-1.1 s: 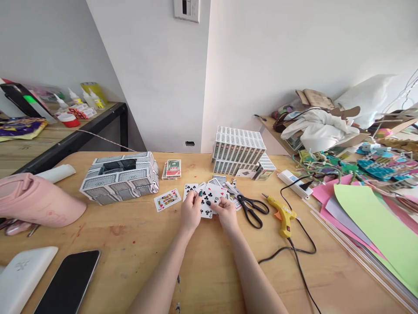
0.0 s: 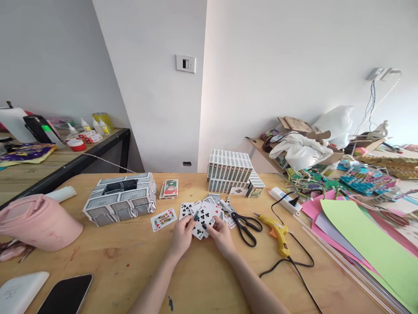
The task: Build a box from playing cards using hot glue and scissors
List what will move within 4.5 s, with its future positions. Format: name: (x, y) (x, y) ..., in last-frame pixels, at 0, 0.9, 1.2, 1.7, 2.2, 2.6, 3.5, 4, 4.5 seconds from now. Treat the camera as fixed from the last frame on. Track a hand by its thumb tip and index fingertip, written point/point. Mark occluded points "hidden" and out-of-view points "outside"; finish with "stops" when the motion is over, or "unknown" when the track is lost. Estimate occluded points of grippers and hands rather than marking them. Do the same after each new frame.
small bunch of club playing cards: (202, 222) (196, 236) (197, 241) (197, 248) (197, 245) (197, 236) (202, 240) stops
left hand: (197, 220)/(197, 227) (193, 225)/(193, 229) (195, 228)/(196, 230) (197, 228)/(192, 236) (196, 226)/(190, 235) (194, 225)/(192, 231) (196, 232)/(195, 239) stops
right hand: (206, 225)/(205, 222) (202, 227)/(201, 227) (200, 229)/(201, 231) (202, 236)/(200, 240) (206, 237)/(198, 236) (200, 227)/(200, 229) (205, 224)/(207, 228) (206, 222)/(208, 226) (206, 221)/(208, 225)

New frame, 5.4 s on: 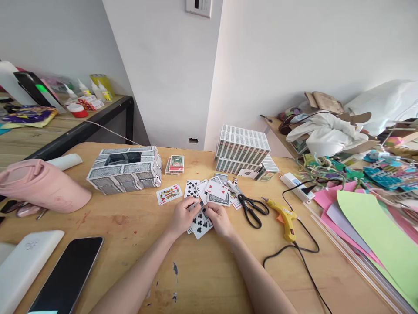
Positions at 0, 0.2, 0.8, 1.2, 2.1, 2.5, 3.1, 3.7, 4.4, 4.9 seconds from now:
small bunch of club playing cards: (201, 223) (201, 222) (201, 221) (200, 219) (202, 208) (203, 207) (203, 206) (203, 206) stops
right hand: (206, 212)/(209, 217) (208, 213)/(208, 216) (211, 216)/(207, 216) (204, 207)/(204, 211) (209, 205)/(211, 209) (209, 203)/(211, 207) stops

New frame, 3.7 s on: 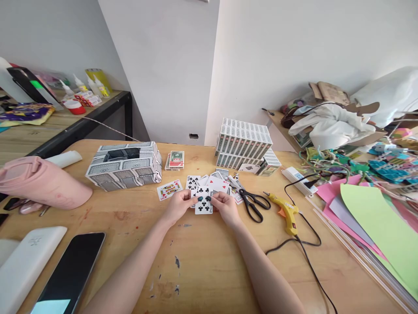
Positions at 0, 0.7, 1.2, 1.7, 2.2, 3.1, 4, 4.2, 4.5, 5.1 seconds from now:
left hand: (200, 199)/(197, 201) (197, 200)/(198, 203) (196, 199)/(197, 202) (195, 198)/(197, 199) (195, 197)/(196, 199) (194, 196)/(196, 193) (192, 194)/(194, 188) (193, 195)/(194, 190) (195, 195)/(197, 190) (198, 196)/(200, 194)
right hand: (210, 198)/(212, 202) (212, 196)/(214, 201) (212, 197)/(215, 202) (210, 201)/(206, 203) (210, 202)/(206, 204) (207, 205)/(201, 206) (208, 205)/(202, 204) (207, 205)/(202, 204) (210, 203)/(204, 203) (213, 201)/(209, 201)

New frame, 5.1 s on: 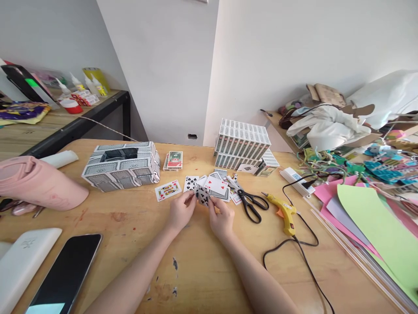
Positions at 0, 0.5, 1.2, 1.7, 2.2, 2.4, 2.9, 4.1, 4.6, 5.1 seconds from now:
left hand: (196, 196)/(198, 194) (197, 197)/(198, 198) (198, 198)/(201, 195) (196, 197)/(197, 201) (196, 197)/(196, 200) (196, 197)/(197, 199) (196, 198)/(197, 200) (199, 196)/(201, 195) (199, 195)/(195, 200) (201, 195)/(193, 204)

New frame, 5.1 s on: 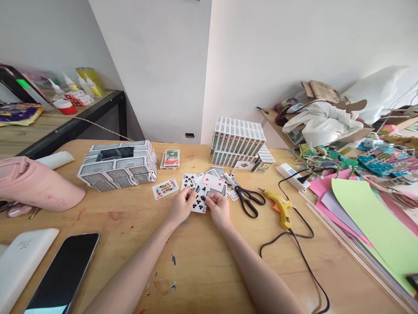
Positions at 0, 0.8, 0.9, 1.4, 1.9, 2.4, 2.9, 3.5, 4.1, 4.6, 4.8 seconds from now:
small bunch of club playing cards: (199, 200) (204, 199) (201, 198) (199, 204) (200, 212) (199, 211) (197, 204) (201, 199) (201, 201) (200, 195) (198, 196)
left hand: (197, 192)/(190, 201) (199, 196)/(194, 204) (195, 194)/(193, 200) (197, 195)/(194, 201) (199, 196)/(198, 202) (199, 196)/(196, 202) (194, 195)/(194, 196) (194, 198)/(198, 200) (197, 196)/(197, 198) (195, 193)/(190, 185) (190, 191)/(188, 183)
right hand: (203, 197)/(207, 201) (210, 191)/(212, 199) (208, 191)/(210, 199) (203, 197)/(202, 199) (203, 203)/(201, 210) (206, 207)/(200, 211) (203, 200)/(200, 201) (210, 196)/(208, 198) (205, 197)/(205, 198) (209, 192)/(209, 190) (206, 195)/(205, 185)

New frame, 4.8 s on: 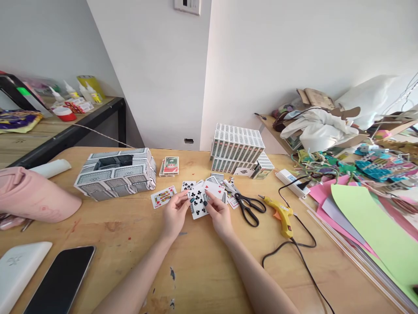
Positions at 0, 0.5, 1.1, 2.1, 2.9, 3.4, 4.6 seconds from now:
small bunch of club playing cards: (199, 204) (199, 206) (199, 208) (199, 208) (200, 213) stops
left hand: (190, 199)/(188, 191) (191, 199)/(189, 192) (193, 201)/(191, 194) (193, 202)/(191, 196) (195, 204)/(194, 198) (196, 204)/(194, 198) (193, 205)/(198, 200)

